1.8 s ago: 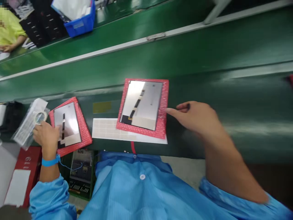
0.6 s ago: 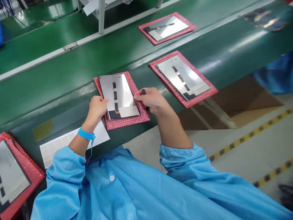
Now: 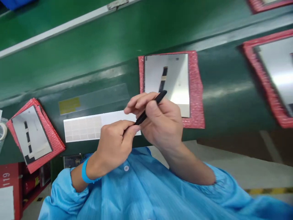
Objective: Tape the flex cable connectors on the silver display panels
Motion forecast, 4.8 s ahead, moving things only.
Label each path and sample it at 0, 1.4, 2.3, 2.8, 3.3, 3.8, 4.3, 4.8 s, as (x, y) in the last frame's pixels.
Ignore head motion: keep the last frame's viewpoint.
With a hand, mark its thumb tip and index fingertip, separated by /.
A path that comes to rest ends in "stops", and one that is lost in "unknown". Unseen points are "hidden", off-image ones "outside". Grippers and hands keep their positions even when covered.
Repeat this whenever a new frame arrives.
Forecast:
black tweezers: (149, 109) (88, 93) (276, 29) (263, 24) (249, 33) outside (252, 70) (208, 89)
silver display panel on red bubble wrap: (272, 3) (272, 3) (272, 3) outside outside hidden (194, 78) (189, 74)
small yellow tape piece: hidden (82, 107) (221, 48) (210, 42) (207, 41) (283, 30) (200, 80) (175, 105)
left hand: (138, 126)/(140, 133) (81, 113)/(79, 103) outside/(166, 4) unknown
right hand: (147, 99)/(140, 111) (81, 95)/(85, 96) outside/(257, 37) outside/(249, 30) (274, 8)/(249, 30) outside (273, 47)/(247, 69) (197, 81)/(203, 91)

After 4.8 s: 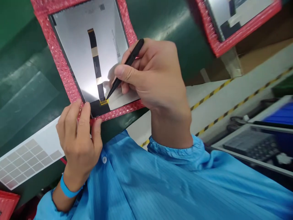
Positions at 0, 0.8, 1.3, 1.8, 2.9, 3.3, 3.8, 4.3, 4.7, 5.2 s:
black tweezers: (125, 68) (123, 68) (124, 68) (128, 65) (124, 75) (55, 147) (53, 148) (54, 160) (120, 75) (116, 74)
silver display panel on red bubble wrap: (94, 52) (101, 67) stops
small yellow tape piece: (104, 102) (106, 100) (107, 101) (107, 102) (106, 109) (106, 109) (106, 109) (106, 109) (106, 109) hidden
small gray tape piece: (64, 157) (64, 157) (64, 157) (64, 157) (64, 157) (64, 157) (64, 157) (59, 164) (104, 103) (106, 105)
left hand: (95, 121)/(89, 103) (99, 121)/(95, 101) (103, 121)/(99, 103) (106, 123)/(104, 104) (53, 155)/(42, 143) (62, 159)/(44, 148) (63, 160)/(46, 148) (52, 159)/(45, 147) (63, 148)/(59, 138) (95, 117)/(94, 106)
right hand: (104, 64)/(125, 70) (104, 76)/(129, 73) (106, 72)/(128, 72) (111, 68)/(128, 68) (105, 70)/(119, 75) (40, 156)/(57, 143) (41, 158)/(58, 142) (45, 167)/(56, 158) (102, 76)/(122, 73) (98, 70)/(115, 74)

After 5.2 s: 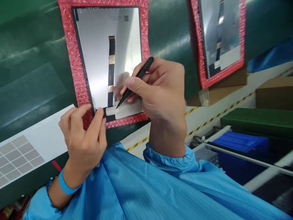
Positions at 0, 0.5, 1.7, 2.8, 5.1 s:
black tweezers: (135, 82) (135, 81) (135, 83) (156, 79) (161, 5)
left hand: (99, 121)/(101, 109) (100, 122)/(106, 112) (104, 122)/(112, 116) (113, 126)/(111, 107) outside
right hand: (119, 75)/(131, 82) (118, 76)/(133, 85) (115, 83)/(133, 86) (143, 67)/(153, 79) outside/(162, 3)

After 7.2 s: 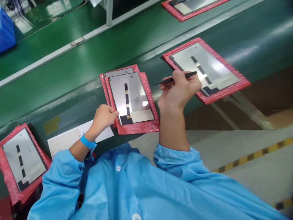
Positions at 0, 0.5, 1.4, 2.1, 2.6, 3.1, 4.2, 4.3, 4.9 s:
black tweezers: (176, 78) (93, 116) (70, 111) (69, 109) (148, 92) (148, 96) (151, 97) (152, 97) (157, 95)
silver display panel on red bubble wrap: (130, 98) (135, 94) stops
small yellow tape piece: hidden hidden (69, 123) (63, 122) (134, 108) (136, 111) (137, 110) (137, 110) (136, 114)
clear liner sheet with yellow tape: (71, 116) (71, 116) (71, 116) (77, 118) (81, 110) (85, 106) stops
left hand: (122, 109)/(116, 114) (78, 143)/(80, 138) (69, 130)/(64, 124) (67, 129)/(62, 123) (77, 122)/(73, 113) unknown
right hand: (176, 73)/(183, 75) (86, 115)/(94, 115) (64, 111)/(70, 110) (60, 107)/(69, 107) (142, 87)/(149, 91) (140, 91)/(146, 97) (141, 95)/(148, 99) (141, 95)/(148, 100) (150, 92)/(157, 95)

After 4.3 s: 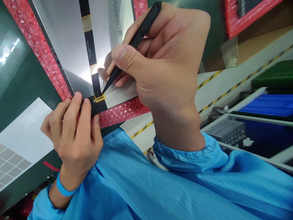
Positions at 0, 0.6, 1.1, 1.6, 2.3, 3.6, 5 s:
black tweezers: (132, 48) (146, 39) (139, 48) (7, 155) (4, 157) (122, 62) (126, 58)
small yellow tape piece: (100, 98) (101, 97) (96, 103) (75, 128) (30, 183) hidden hidden
small gray tape piece: hidden hidden hidden (22, 168) (22, 168) (100, 101) (100, 101)
left hand: (94, 120)/(94, 101) (98, 119)/(102, 99) (99, 123)/(91, 104) (15, 175)/(0, 167) (22, 170)/(14, 157) (83, 122)/(83, 106) (86, 117)/(94, 100)
right hand: (102, 46)/(121, 60) (125, 30)/(144, 39) (125, 33)/(140, 42) outside/(13, 143) outside/(11, 149) (102, 50)/(118, 57) (106, 58)/(119, 62)

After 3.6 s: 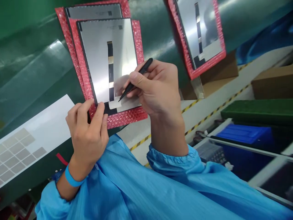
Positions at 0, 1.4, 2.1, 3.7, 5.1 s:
black tweezers: (136, 79) (138, 78) (148, 77) hidden (102, 37)
left hand: (101, 117)/(104, 105) (102, 115)/(111, 103) (117, 122)/(116, 102) unknown
right hand: (126, 71)/(132, 77) (124, 76)/(133, 79) (141, 69)/(147, 73) unknown

